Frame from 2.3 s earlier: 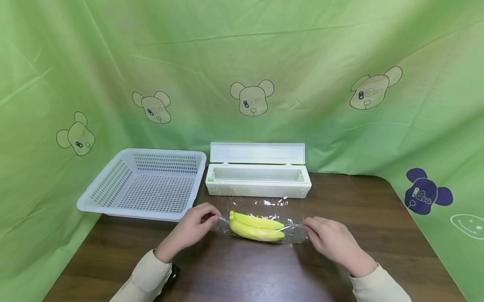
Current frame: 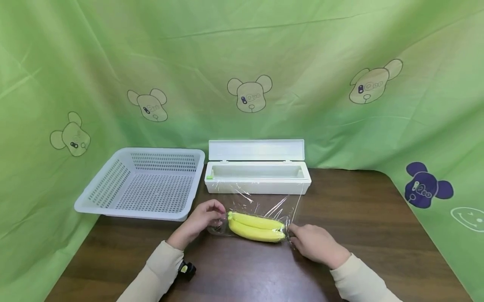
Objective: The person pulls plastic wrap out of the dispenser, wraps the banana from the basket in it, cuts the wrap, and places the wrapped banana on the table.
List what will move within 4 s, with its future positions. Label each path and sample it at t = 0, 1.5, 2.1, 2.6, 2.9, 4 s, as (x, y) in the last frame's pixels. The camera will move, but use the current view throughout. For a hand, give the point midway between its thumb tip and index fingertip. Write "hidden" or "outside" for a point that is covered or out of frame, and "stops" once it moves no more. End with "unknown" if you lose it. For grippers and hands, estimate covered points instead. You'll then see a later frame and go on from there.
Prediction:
yellow banana bunch: (256, 227) (255, 224) (256, 218) (254, 208) (254, 204) (275, 204)
clear plastic wrap sheet: (261, 214) (257, 211) (258, 207) (256, 201) (255, 200) (277, 203)
left hand: (237, 214) (245, 211) (245, 204) (243, 198) (243, 195) (228, 185)
right hand: (305, 238) (286, 221) (287, 211) (289, 199) (290, 196) (292, 179)

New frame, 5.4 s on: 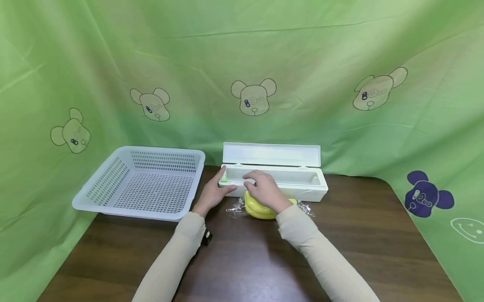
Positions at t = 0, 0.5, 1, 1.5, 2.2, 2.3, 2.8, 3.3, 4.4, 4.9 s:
small green slide cutter: (224, 183) (226, 182) (227, 182) (230, 180) (234, 180) (234, 181) (238, 181) (241, 182) (245, 183) (248, 183)
right hand: (256, 179) (236, 179) (238, 180) (238, 181) (243, 182) (244, 181) (247, 182) (251, 182) (256, 183) (259, 183)

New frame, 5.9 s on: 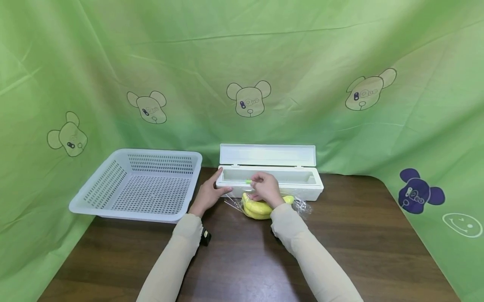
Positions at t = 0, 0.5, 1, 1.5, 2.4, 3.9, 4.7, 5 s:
small green slide cutter: (248, 181) (251, 181) (254, 181) (257, 181) (261, 181) (266, 182) (269, 182) (270, 182)
right hand: (262, 183) (266, 183) (269, 183) (271, 183) (276, 183) (281, 183) (284, 183) (285, 183)

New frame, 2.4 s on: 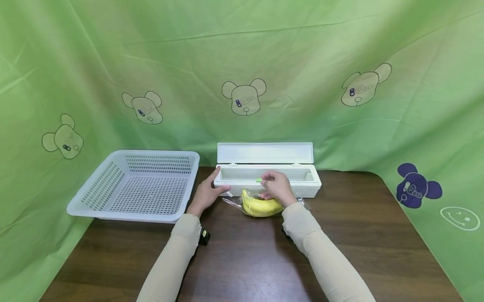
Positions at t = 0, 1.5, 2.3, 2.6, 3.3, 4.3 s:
small green slide cutter: (259, 180) (263, 180) (266, 180) (267, 180) (271, 179) (282, 180)
right hand: (273, 181) (278, 181) (282, 181) (283, 181) (287, 181) (298, 180)

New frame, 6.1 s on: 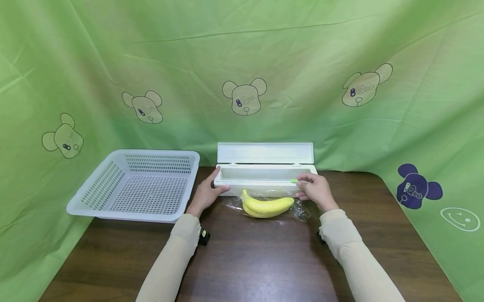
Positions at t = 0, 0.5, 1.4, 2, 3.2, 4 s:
small green slide cutter: (293, 180) (297, 180) (300, 181) (305, 180) (310, 181) (312, 182)
right hand: (310, 181) (313, 181) (317, 181) (322, 181) (326, 182) (328, 182)

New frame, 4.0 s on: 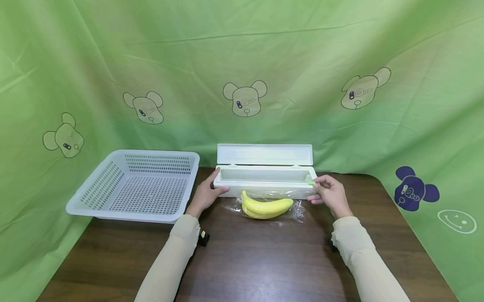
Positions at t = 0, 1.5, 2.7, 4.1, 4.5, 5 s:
yellow banana bunch: (266, 208) (266, 208) (273, 227) (271, 224) (269, 225) (265, 224)
clear plastic wrap sheet: (267, 205) (265, 205) (265, 220) (269, 225) (267, 226) (264, 223)
left hand: (237, 176) (242, 189) (241, 208) (243, 245) (264, 226) (259, 221)
right hand: (327, 183) (318, 191) (310, 201) (312, 230) (290, 215) (279, 220)

